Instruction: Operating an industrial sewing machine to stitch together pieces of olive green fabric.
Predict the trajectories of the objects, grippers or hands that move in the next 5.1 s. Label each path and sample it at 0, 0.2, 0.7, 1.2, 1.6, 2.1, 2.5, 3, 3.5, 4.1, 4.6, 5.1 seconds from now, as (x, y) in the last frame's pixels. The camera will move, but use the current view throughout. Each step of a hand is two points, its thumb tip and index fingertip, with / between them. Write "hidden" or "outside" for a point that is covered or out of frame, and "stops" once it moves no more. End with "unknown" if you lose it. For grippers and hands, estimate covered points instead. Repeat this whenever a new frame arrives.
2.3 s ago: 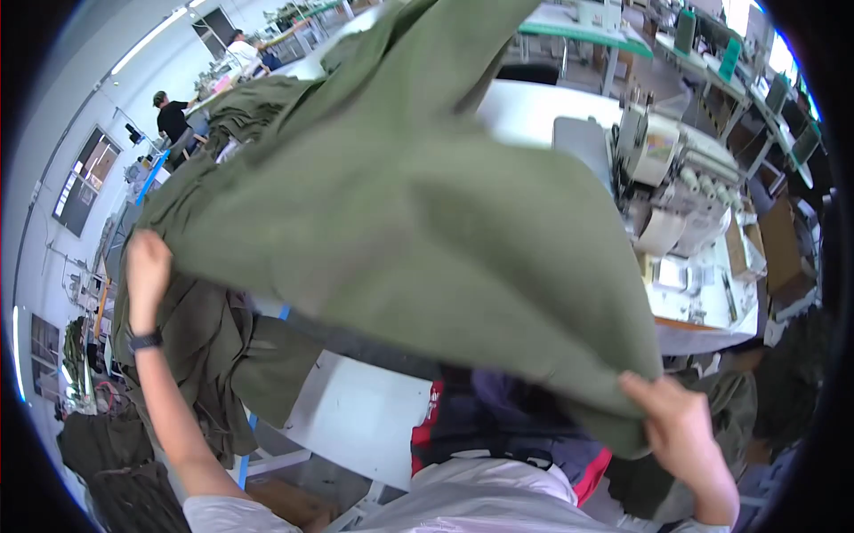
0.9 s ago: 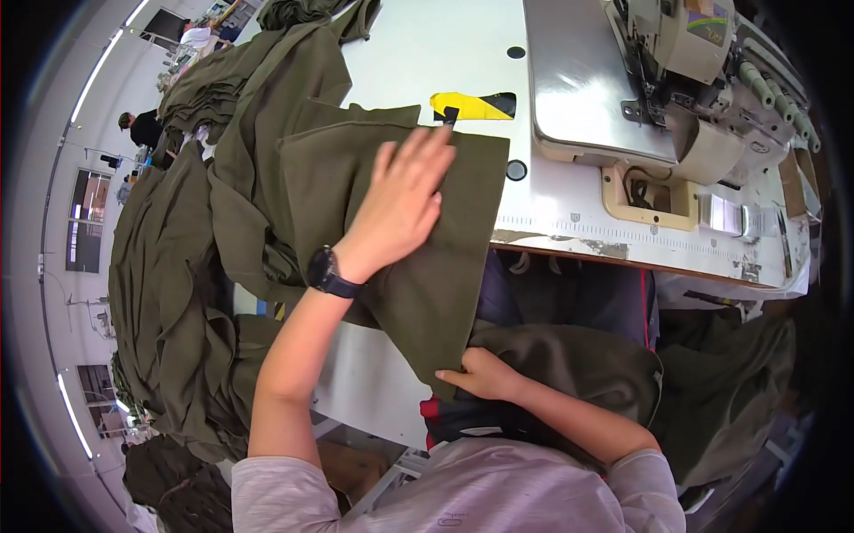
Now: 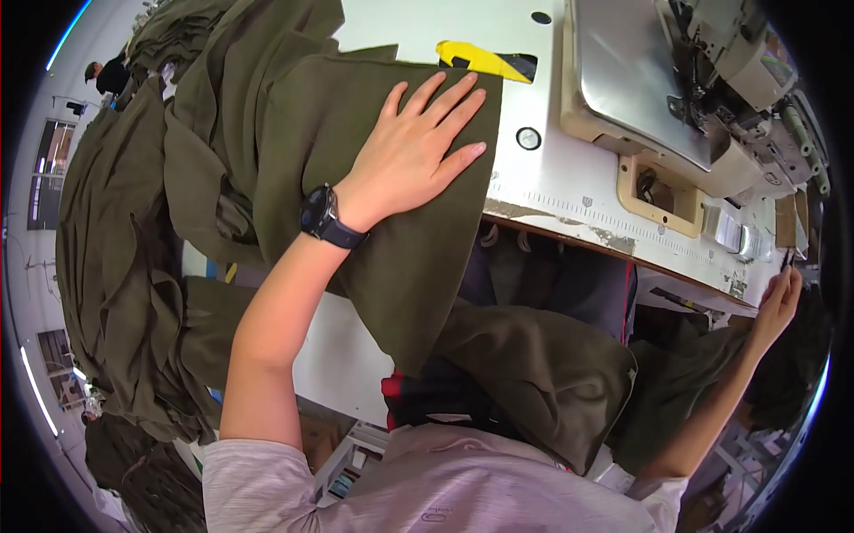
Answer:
olive green fleece garment: (347, 173) (352, 169) (351, 166) (351, 164) (317, 173) (315, 209) (427, 154) (479, 89) (578, 207) (510, 104) (527, 100) (552, 159)
black thread snips: (787, 263) (752, 255) (526, 228) (769, 271) (764, 283) stops
right hand: (784, 271)/(778, 268) (614, 244)/(626, 247) (511, 222)/(542, 227) (767, 284)/(761, 288) (631, 272)/(660, 222) (403, 234)/(400, 219) (532, 364)/(500, 337) (555, 353)/(550, 358) (511, 421)/(526, 390) (618, 274)/(615, 290) (660, 263)/(653, 289) (649, 316)/(645, 332)

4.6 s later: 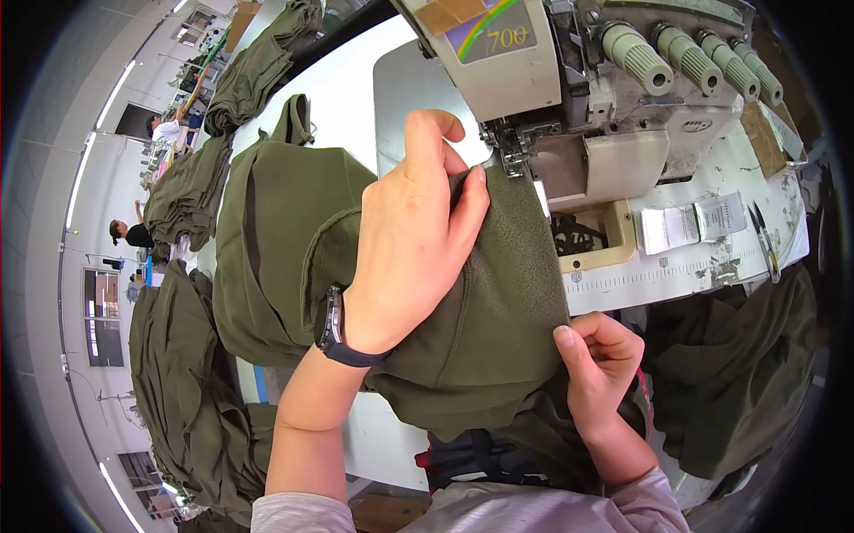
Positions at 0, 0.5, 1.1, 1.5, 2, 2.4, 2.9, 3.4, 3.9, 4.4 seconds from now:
olive green fleece garment: (354, 260) (404, 285) (422, 281) (425, 292) (386, 272) (396, 259) (375, 229) (409, 247) (409, 247) (369, 224)
white care label: (702, 220) (702, 220) (702, 220) (702, 220) (702, 220) (702, 220) (702, 220) (709, 218) (695, 263) (478, 226)
left hand: (474, 170)/(454, 130) (418, 175)/(385, 182) (407, 164)/(386, 174) (427, 200)/(416, 156) (470, 228)/(490, 179) (381, 137)/(379, 136) (479, 255)/(503, 216) (645, 296)/(680, 222) (681, 300)/(729, 276) (459, 262)/(483, 233)
right hand: (554, 327)/(562, 350) (537, 389)/(551, 400) (540, 344)/(565, 361) (536, 385)/(551, 385) (532, 343)/(540, 344) (538, 250)/(549, 266) (514, 249)/(530, 258) (734, 207)/(746, 214) (781, 263)/(762, 256) (504, 313)/(523, 299)

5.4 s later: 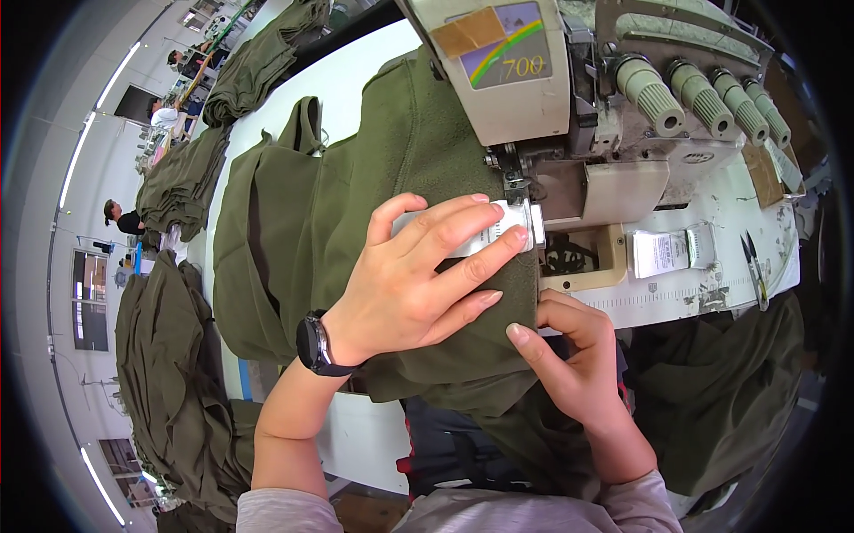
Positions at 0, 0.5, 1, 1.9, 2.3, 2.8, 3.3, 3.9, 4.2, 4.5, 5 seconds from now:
olive green fleece garment: (367, 240) (362, 245) (388, 265) (411, 366) (418, 373) (415, 366) (391, 305) (369, 262) (377, 254) (385, 253) (409, 234)
white care label: (470, 229) (460, 214) (437, 172) (437, 172) (437, 172) (437, 172) (437, 172) (437, 172) (437, 172) (437, 172) hidden
left hand: (485, 294)/(518, 240) (485, 277)/(522, 222) (351, 286)/(327, 258) (453, 456)/(440, 438) (482, 470)/(475, 458) (499, 470)/(499, 456) (304, 233)/(290, 210) (497, 304)/(509, 234) (471, 225)/(476, 169) (466, 159)/(464, 113) (397, 222)/(353, 160)
right hand: (514, 331)/(526, 338) (512, 348)/(526, 358) (495, 377)/(493, 380) (516, 449)/(521, 433) (518, 465)/(522, 462) (512, 466)/(513, 461) (487, 500)/(494, 493) (511, 444)/(510, 438) (513, 409)/(515, 403) (525, 355)/(530, 343) (533, 281)/(528, 286)

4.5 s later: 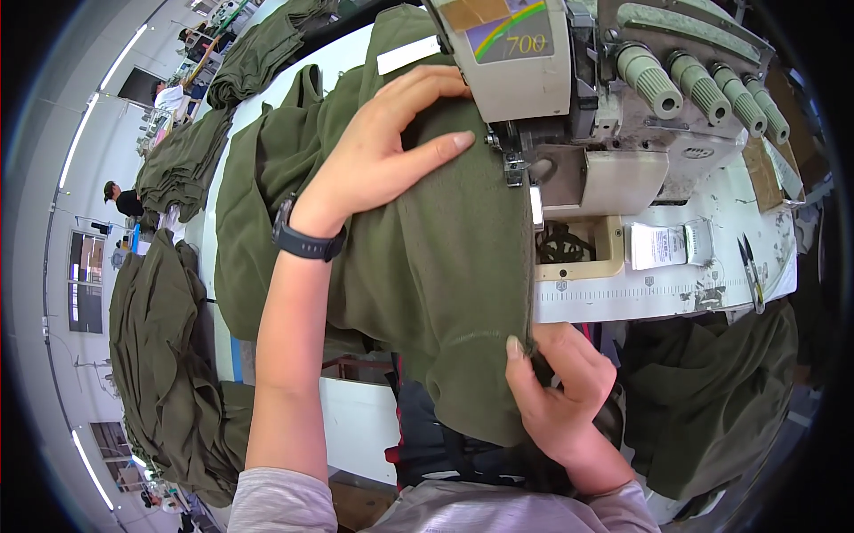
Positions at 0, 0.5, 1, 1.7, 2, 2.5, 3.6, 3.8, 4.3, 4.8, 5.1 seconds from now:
olive green fleece garment: (380, 233) (405, 216) (362, 196) (373, 188) (379, 185) (402, 173) (394, 177) (397, 180) (371, 177) (357, 182) (334, 185)
left hand: (466, 142)/(465, 98) (394, 204)/(353, 140) (213, 32)/outside (461, 269)/(494, 233) (460, 275)/(507, 252) (429, 262)/(469, 244) (442, 267)/(476, 250) (453, 269)/(487, 245) (483, 283)/(519, 216) (506, 285)/(537, 213) (568, 288)/(552, 253)
right hand: (518, 341)/(523, 329) (528, 265)/(523, 271) (426, 400)/(438, 366) (499, 315)/(523, 329) (480, 321)/(501, 290) (485, 341)/(495, 277) (491, 361)/(509, 285) (492, 339)/(512, 287) (515, 314)/(527, 321) (526, 310)/(534, 318) (500, 306)/(505, 305)

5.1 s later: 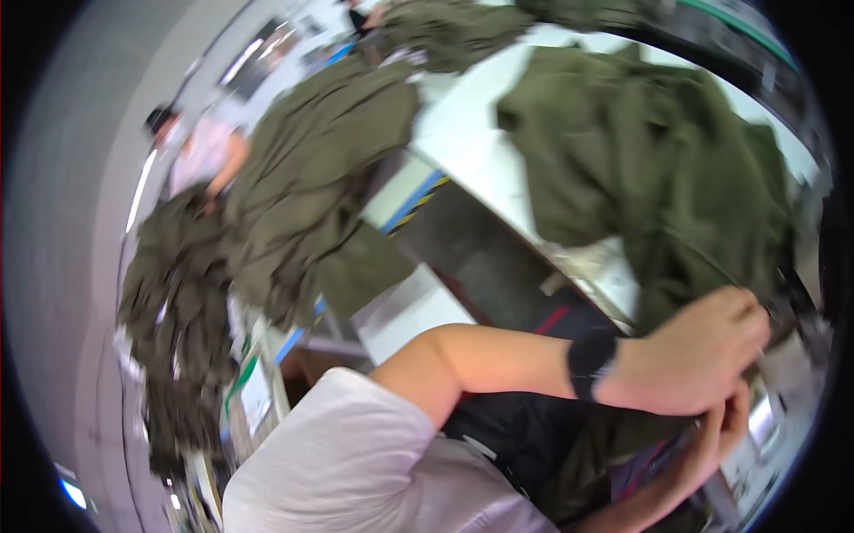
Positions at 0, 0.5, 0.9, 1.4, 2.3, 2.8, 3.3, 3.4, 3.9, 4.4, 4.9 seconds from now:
olive green fleece garment: (654, 173) (622, 151) (652, 171) (707, 205) (696, 190) (678, 212) (691, 228) (696, 219) (691, 201) (651, 232) (556, 444)
left hand: (730, 383)/(740, 353) (757, 352)/(754, 327) (737, 393)/(740, 359) (724, 353)/(758, 321) (730, 345)/(765, 310) (617, 250)/(618, 226) (745, 260)/(760, 191) (708, 347)/(740, 304) (724, 302)/(760, 289) (569, 360)/(570, 350) (425, 493)/(432, 484)
right hand: (694, 361)/(693, 362) (711, 373)/(734, 353) (736, 399)/(749, 384) (681, 387)/(680, 395) (692, 378)/(685, 382) (657, 405)/(650, 398) (654, 408)/(639, 397) (656, 407)/(640, 398) (685, 362)/(675, 356) (599, 423)/(613, 418) (471, 519)/(480, 512)

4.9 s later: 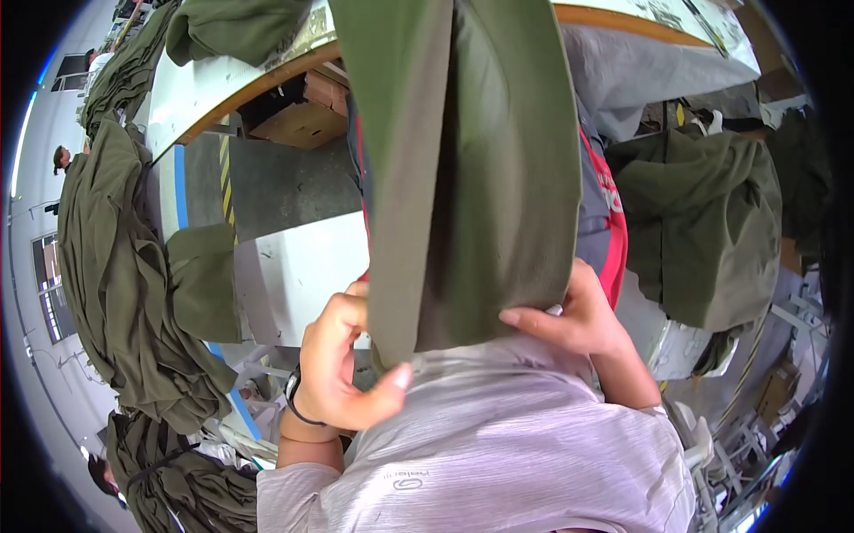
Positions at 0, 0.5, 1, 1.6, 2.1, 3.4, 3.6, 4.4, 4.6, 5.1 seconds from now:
olive green fleece garment: (454, 133) (472, 199) (492, 199) (451, 69) outside outside outside outside outside (405, 5)
left hand: (420, 341)/(409, 321) (418, 427)/(393, 421) (508, 376)/(540, 382) (519, 344)/(539, 340) (372, 25)/(401, 21) outside outside outside outside (491, 186)/(502, 165)
right hand: (509, 317)/(505, 298) (532, 332)/(555, 280) (548, 379)/(596, 304) (536, 75)/(525, 83) (509, 67)/(536, 81) (480, 126)/(477, 102) (492, 81)/(485, 59) outside outside (650, 58)/(504, 106)

